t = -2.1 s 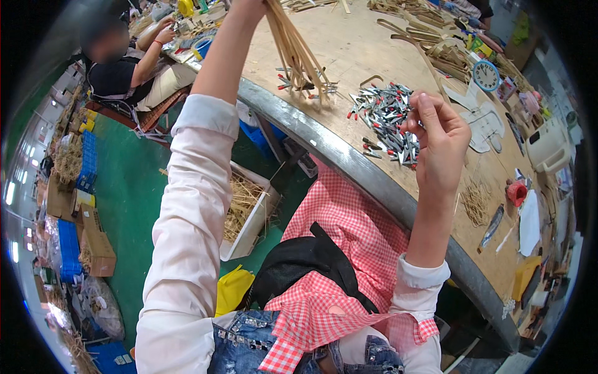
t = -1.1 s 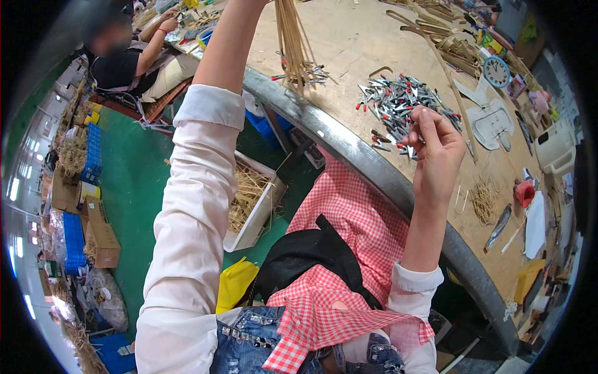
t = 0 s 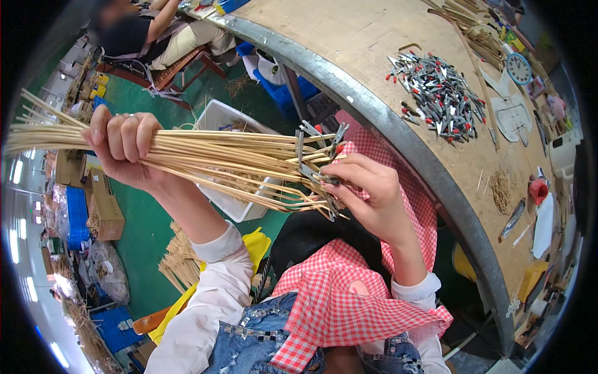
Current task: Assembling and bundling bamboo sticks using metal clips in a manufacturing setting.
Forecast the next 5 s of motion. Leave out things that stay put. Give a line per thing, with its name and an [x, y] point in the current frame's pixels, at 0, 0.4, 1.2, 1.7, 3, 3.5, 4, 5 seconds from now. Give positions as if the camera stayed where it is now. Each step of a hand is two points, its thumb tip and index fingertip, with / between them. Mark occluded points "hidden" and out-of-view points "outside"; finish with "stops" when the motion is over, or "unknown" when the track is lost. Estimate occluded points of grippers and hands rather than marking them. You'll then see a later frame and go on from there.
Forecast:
bundle of bamboo sticks: [182, 152] [185, 180] [200, 185] [202, 189] [196, 185] [202, 178] [207, 175] [207, 176]
metal spring clip: [327, 180] [370, 179] hidden hidden hidden hidden hidden hidden
metal spring clip: [338, 138] [318, 143] [348, 169] hidden hidden hidden hidden hidden
metal spring clip: [311, 131] [291, 144] [319, 164] [327, 174] [366, 142] hidden hidden hidden
metal spring clip: [300, 148] [276, 163] [301, 186] [310, 196] [308, 191] [312, 183] [313, 181] [319, 169]
metal spring clip: [331, 206] [312, 213] [326, 238] [328, 244] [324, 239] [333, 225] [336, 230] [337, 221]
left hand: [82, 134]/[99, 143] [96, 173]/[109, 181] [101, 163]/[119, 173] [103, 170]/[122, 178] [105, 166]/[122, 174] [114, 154]/[131, 161] [119, 146]/[133, 156] [120, 146]/[125, 154]
right hand: [335, 188]/[332, 166] [380, 166]/[367, 161] [358, 158]/[347, 151] [350, 157]/[343, 164] [365, 121]/[352, 131] [312, 174]/[312, 171] [326, 181]/[328, 174] [331, 171]/[322, 153]

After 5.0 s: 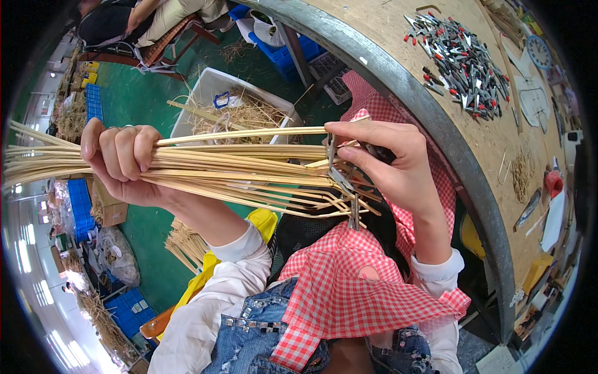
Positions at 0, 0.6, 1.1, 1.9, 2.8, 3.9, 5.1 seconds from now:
bundle of bamboo sticks: [192, 166] [194, 162] [193, 158] [189, 138] [198, 129] [202, 132] [198, 153]
metal spring clip: [332, 148] [341, 152] [388, 123] hidden hidden hidden hidden
metal spring clip: [355, 212] [364, 223] [345, 209] [348, 184] hidden hidden hidden
metal spring clip: hidden hidden hidden hidden [349, 178] [352, 175] [407, 142]
left hand: [83, 153]/[91, 161] [87, 137]/[92, 138] [94, 131]/[98, 128] [114, 108]/[122, 102] [124, 99]/[134, 92] [126, 103]/[132, 100] [102, 124]/[106, 130]
right hand: [347, 150]/[336, 127] [345, 154]/[346, 136] [406, 115]/[390, 109] [343, 191]/[344, 174] [484, 47]/[497, 35] [359, 185]/[365, 172] [413, 147]/[405, 140]

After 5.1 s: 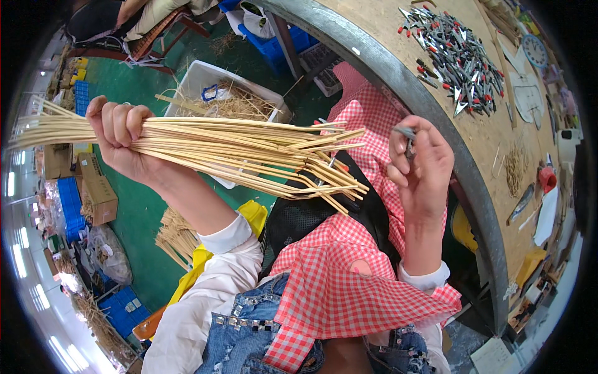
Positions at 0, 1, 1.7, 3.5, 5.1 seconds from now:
bundle of bamboo sticks: [187, 142] [195, 153] [182, 161] [192, 150] [118, 106]
metal spring clip: [336, 164] [335, 167] [323, 174] [420, 174] hidden
metal spring clip: [324, 124] [330, 115] [315, 126] [336, 144] hidden
left hand: [89, 113]/[93, 119] [76, 139]/[79, 144] [66, 151]/[71, 155] [92, 115]/[100, 120] [120, 92]/[129, 92]
right hand: [411, 139]/[402, 132] [357, 184]/[339, 171] [341, 180]/[330, 176] [435, 144]/[410, 143] [313, 143]/[318, 85]

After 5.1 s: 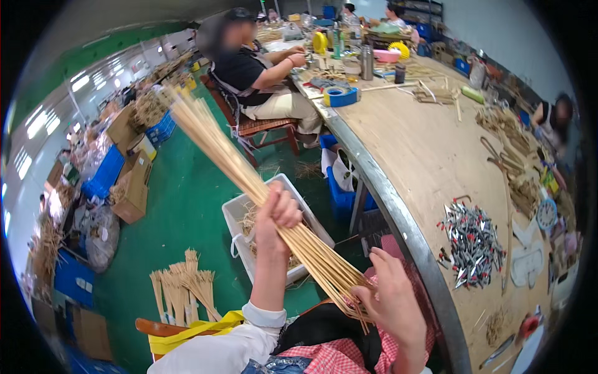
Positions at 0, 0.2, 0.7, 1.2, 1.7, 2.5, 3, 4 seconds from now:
bundle of bamboo sticks: [262, 194] [281, 187] [307, 200] [320, 224] [323, 221] [325, 227] [315, 216] [319, 226]
left hand: [268, 188]/[274, 193] [296, 193]/[305, 200] [320, 208]/[332, 199] [307, 191]/[315, 190] [290, 184]/[300, 194] [287, 189]/[295, 201] [274, 185]/[280, 190] [301, 202]/[301, 198]
right hand: [363, 285]/[379, 256] [334, 283]/[346, 264] [347, 274]/[350, 270] [421, 258]/[419, 248] [382, 310]/[385, 302] [393, 281]/[393, 271] [385, 304]/[380, 302] [385, 277]/[387, 270]

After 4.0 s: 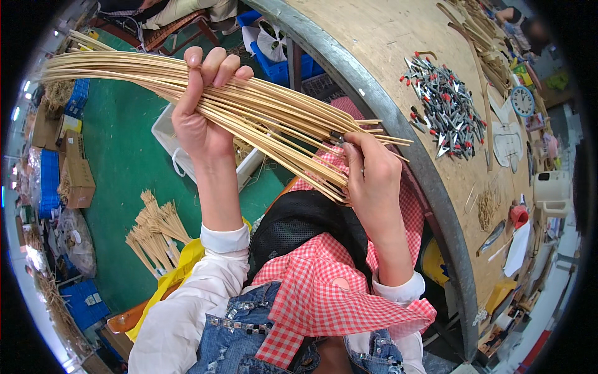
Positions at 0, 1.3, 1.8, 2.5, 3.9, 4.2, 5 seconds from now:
bundle of bamboo sticks: [229, 96] [231, 95] [195, 74] [438, 115] hidden outside outside
left hand: [189, 72]/[190, 67] [183, 61]/[193, 66] [214, 55]/[234, 67] [410, 215]/[413, 202] unknown
right hand: [350, 148]/[350, 137] [472, 89]/[479, 89] [277, 143]/[276, 102] [525, 81]/[507, 109] unknown

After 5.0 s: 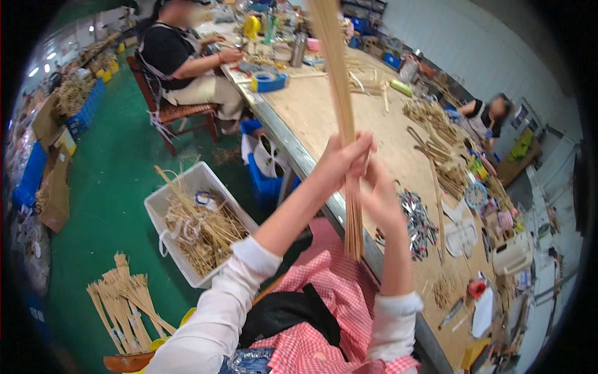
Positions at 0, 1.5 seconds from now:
bundle of bamboo sticks: [346, 126] [366, 195]
left hand: [370, 133]/[370, 150] [385, 251]/[387, 252]
right hand: [347, 180]/[354, 160] [356, 272]/[357, 270]

